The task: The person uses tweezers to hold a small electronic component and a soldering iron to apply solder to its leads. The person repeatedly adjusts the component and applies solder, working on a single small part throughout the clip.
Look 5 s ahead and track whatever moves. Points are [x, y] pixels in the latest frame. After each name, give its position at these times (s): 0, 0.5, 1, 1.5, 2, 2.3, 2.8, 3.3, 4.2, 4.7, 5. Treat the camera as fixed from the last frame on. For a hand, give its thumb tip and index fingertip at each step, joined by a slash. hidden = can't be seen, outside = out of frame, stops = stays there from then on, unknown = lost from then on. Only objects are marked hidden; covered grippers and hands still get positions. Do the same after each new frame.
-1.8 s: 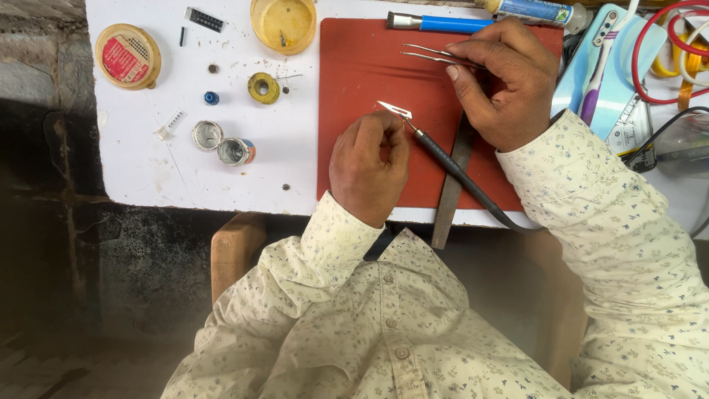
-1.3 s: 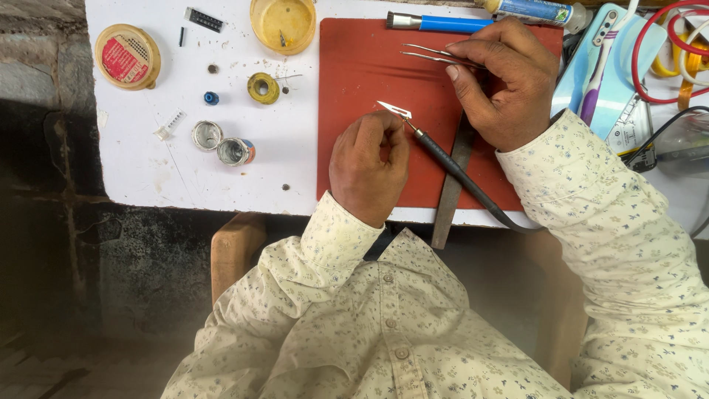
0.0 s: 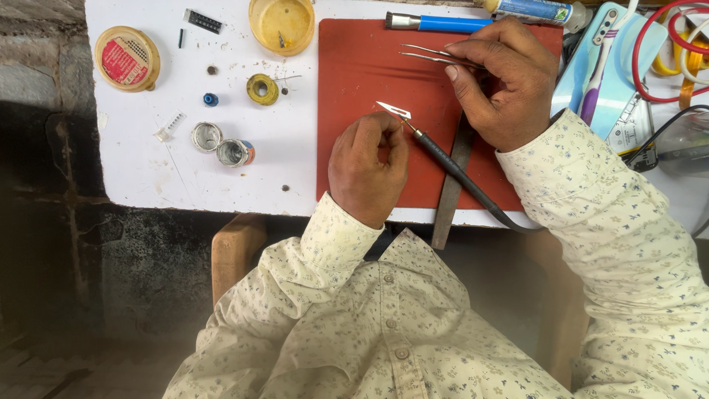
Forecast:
metal tweezers: [452, 59] [452, 58] [452, 59] [452, 59] [457, 55] [461, 60] [476, 98] [459, 114] stops
right hand: [454, 66]/[455, 55] [453, 64]/[456, 54] [452, 64]/[455, 55] [454, 65]/[456, 55] [455, 61]/[458, 52] [467, 71]/[467, 56] [479, 105]/[479, 91] [464, 116]/[460, 103] [459, 118]/[455, 110] stops

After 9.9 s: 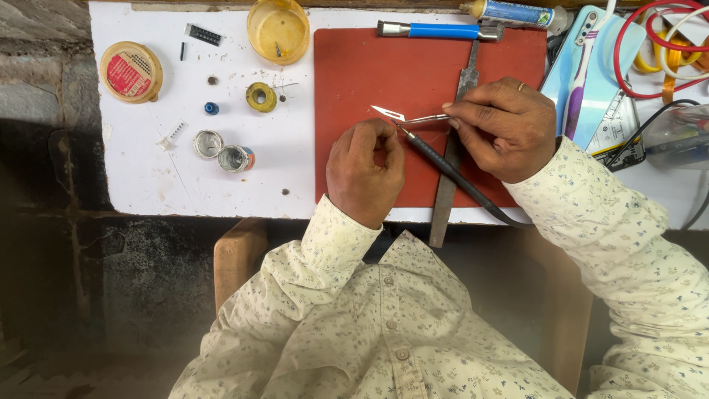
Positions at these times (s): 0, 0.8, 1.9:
metal tweezers: [450, 115] [494, 92] [433, 192]
tiny electronic component with leads: [397, 127] [381, 162] [385, 229]
left hand: [393, 135]/[388, 135] [374, 168]/[364, 169] [377, 236]/[368, 235]
right hand: [454, 117]/[449, 108] [495, 103]/[497, 88] [401, 227]/[407, 209]

